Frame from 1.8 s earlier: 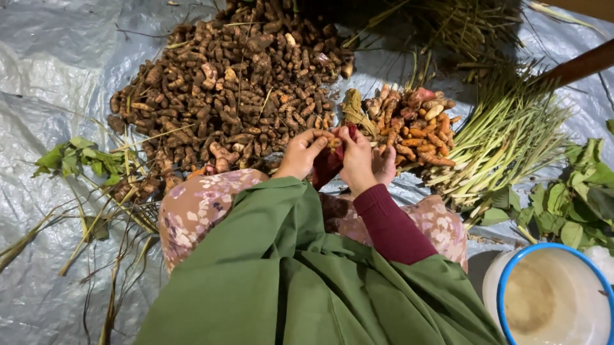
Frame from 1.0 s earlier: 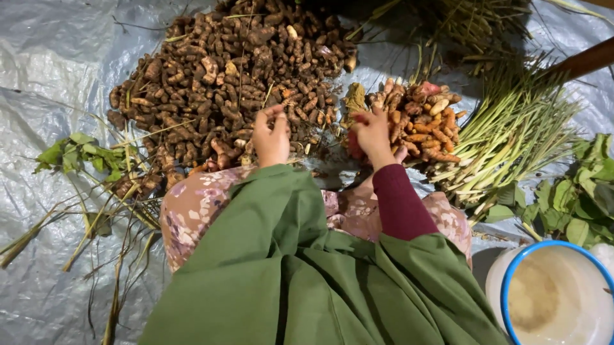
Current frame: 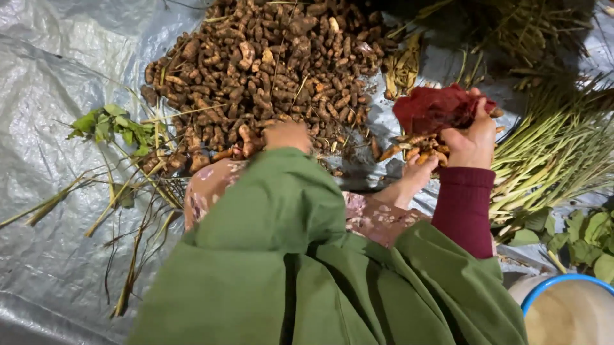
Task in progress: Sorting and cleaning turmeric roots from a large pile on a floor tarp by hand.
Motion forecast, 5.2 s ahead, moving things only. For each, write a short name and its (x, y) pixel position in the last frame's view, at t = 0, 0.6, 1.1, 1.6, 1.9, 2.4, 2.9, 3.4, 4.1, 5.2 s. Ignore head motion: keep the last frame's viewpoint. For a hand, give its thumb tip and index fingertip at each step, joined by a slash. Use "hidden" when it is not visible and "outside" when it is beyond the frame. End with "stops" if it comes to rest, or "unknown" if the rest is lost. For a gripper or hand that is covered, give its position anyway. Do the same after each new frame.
dark red cloth: (434, 108) (442, 137) (419, 138) (416, 127) (365, 123) (382, 124) (369, 129) (367, 130) (379, 127) (380, 126)
slender orange turmeric root: hidden hidden hidden (325, 109) (345, 132) (369, 138) (359, 137) (355, 135) (366, 137) (367, 136)
left hand: (301, 140)/(296, 135) (328, 113)/(351, 97) (345, 104)/(332, 95) (329, 110)/(328, 102) (360, 138)/(358, 134) (373, 150)/(370, 144) (361, 140)/(362, 139) (363, 146)/(358, 140) (371, 149)/(367, 135) (371, 148)/(367, 139)
right hand: (486, 98)/(474, 86) (474, 124)/(467, 125) (448, 125)/(444, 126) (434, 115)/(443, 106) (355, 137)/(356, 122) (384, 113)/(382, 118) (366, 128)/(366, 127) (358, 136)/(363, 126) (378, 120)/(378, 120) (372, 123)/(375, 129)

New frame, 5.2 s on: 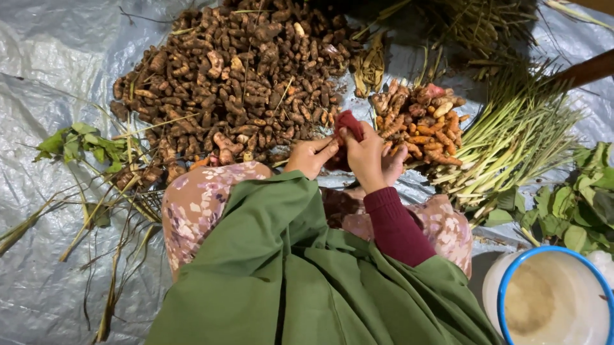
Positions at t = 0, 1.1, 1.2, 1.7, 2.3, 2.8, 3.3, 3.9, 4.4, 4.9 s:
dark red cloth: (346, 127) (337, 138) (333, 135) (343, 142) (353, 134) (338, 139) (328, 144) (345, 144) (335, 147) (335, 146)
slender orange turmeric root: (336, 138) (321, 131) (324, 133) (330, 131) (341, 140) (332, 139) (318, 130) (329, 131) (321, 124) (327, 130)
left hand: (340, 149)/(337, 141) (323, 133)/(322, 133) (325, 140)/(327, 137) (326, 135)/(328, 130) (336, 144)/(336, 140) (336, 147)/(335, 140) (322, 133)/(319, 128) (320, 126)/(320, 127) (320, 125)/(323, 121) (335, 137)/(331, 129)
right hand: (339, 125)/(343, 130) (344, 124)/(335, 125) (334, 133)/(331, 113) (361, 123)/(355, 122) (370, 114)/(359, 125) (341, 128)/(345, 135) (334, 133)/(330, 136) (367, 124)/(358, 123) (353, 124)/(348, 125) (339, 128)/(336, 133)

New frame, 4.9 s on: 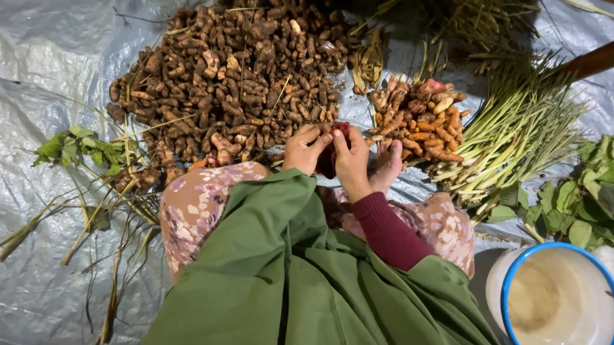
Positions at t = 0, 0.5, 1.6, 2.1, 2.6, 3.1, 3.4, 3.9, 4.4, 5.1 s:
dark red cloth: (333, 146) (340, 146) (346, 146) (333, 155) (334, 136) (339, 150) (347, 134) (336, 142) (332, 142) (338, 135)
slender orange turmeric root: (325, 130) (326, 131) (337, 137) (331, 137) (322, 133) (336, 134) (322, 127) (334, 133) (328, 138) (333, 136)
left hand: (334, 137)/(330, 129) (325, 125)/(322, 108) (338, 143)/(335, 127) (339, 147)/(333, 136) (327, 140)/(322, 121) (333, 142)/(323, 125) (314, 127)/(319, 115) (335, 140)/(335, 132) (331, 139)/(331, 136) (337, 145)/(338, 141)
right hand: (337, 128)/(334, 133) (362, 118)/(355, 119) (372, 117)/(363, 127) (336, 127)/(332, 124) (343, 123)/(341, 124) (358, 119)/(351, 121) (363, 115)/(359, 122) (345, 120)/(345, 122) (331, 131)/(332, 127) (338, 127)/(339, 129)

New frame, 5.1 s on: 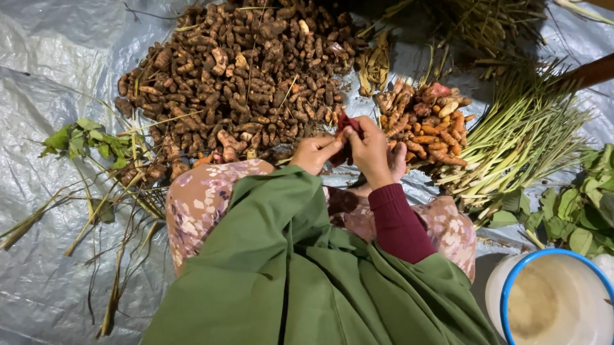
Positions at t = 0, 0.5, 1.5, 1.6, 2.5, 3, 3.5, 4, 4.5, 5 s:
dark red cloth: (344, 136) (338, 138) (332, 136) (334, 140) (332, 144) (350, 144) (347, 154) (342, 151) (354, 141) (339, 148)
slender orange turmeric root: (339, 137) (327, 132) (328, 138) (328, 136) (328, 141) (336, 135) (342, 143) (334, 139) (330, 130) (332, 136)
left hand: (342, 146)/(343, 142) (329, 135)/(329, 130) (330, 140)/(329, 141) (330, 143)/(329, 149) (329, 144)/(328, 149) (332, 140)/(335, 139) (342, 151)/(345, 141) (333, 142)/(337, 132) (327, 135)/(329, 127) (335, 142)/(340, 137)
right hand: (344, 128)/(345, 130) (347, 126)/(342, 119) (330, 136)/(329, 121) (334, 132)/(331, 125) (328, 140)/(329, 129) (371, 121)/(365, 124) (355, 128)/(351, 136) (347, 133)/(347, 132) (377, 118)/(375, 120) (342, 130)/(344, 131)

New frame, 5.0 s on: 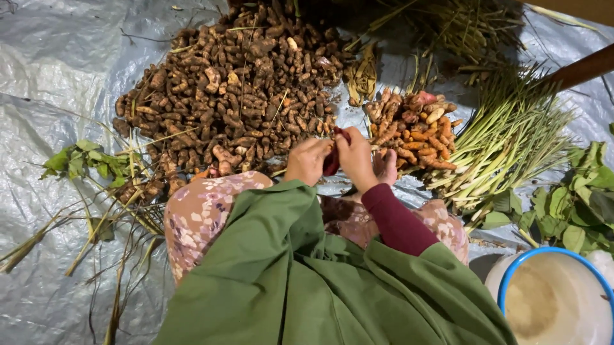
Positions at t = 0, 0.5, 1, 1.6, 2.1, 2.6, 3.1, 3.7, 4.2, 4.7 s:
dark red cloth: (333, 153) (330, 149) (327, 159) (327, 144) (340, 143) (337, 170) (381, 156) (374, 155) (368, 147) (372, 139)
left hand: (328, 148)/(333, 143) (323, 141)/(323, 133) (323, 138)/(321, 121) (321, 141)/(323, 143) (319, 140)/(320, 132) (332, 154)/(325, 130) (337, 165)/(328, 181) (317, 183)/(311, 176) (266, 129)/(259, 122) (273, 130)/(269, 127)
right hand: (335, 136)/(337, 137) (332, 134)/(332, 133) (322, 144)/(325, 142) (317, 142)/(324, 125) (350, 126)/(345, 120) (341, 134)/(339, 124) (409, 115)/(428, 127) (403, 139)/(390, 138) (396, 133)/(387, 135) (399, 125)/(387, 125)

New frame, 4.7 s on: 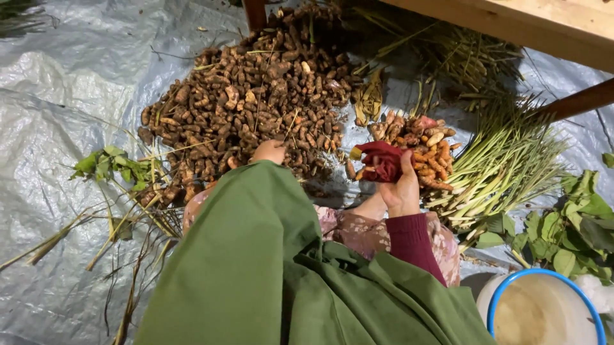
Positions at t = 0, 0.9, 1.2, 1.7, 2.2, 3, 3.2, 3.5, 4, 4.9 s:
dark red cloth: (381, 161) (354, 169) (335, 175) (352, 170) (338, 172) (349, 168) (354, 170) (338, 177) (354, 169) (345, 171)
brown turmeric root: (279, 145) (320, 167) (319, 178) (338, 180) (319, 175) (338, 184) (328, 169) (321, 176) (324, 165) (325, 168)
left hand: (287, 146)/(283, 143) (326, 170)/(323, 161) (330, 183)/(328, 185) (332, 184)/(337, 182) (333, 181)/(332, 180) (334, 185)/(338, 182) (327, 176)/(326, 166) (328, 178)/(332, 180) (321, 170)/(321, 159) (326, 176)/(331, 177)
right hand: (408, 149)/(396, 148) (349, 181)/(355, 162) (325, 178)/(329, 168) (349, 165)/(352, 162) (333, 173)/(336, 167) (341, 166)/(343, 165) (376, 173)/(362, 161) (333, 174)/(335, 168) (361, 153)/(358, 152) (342, 167)/(341, 161)

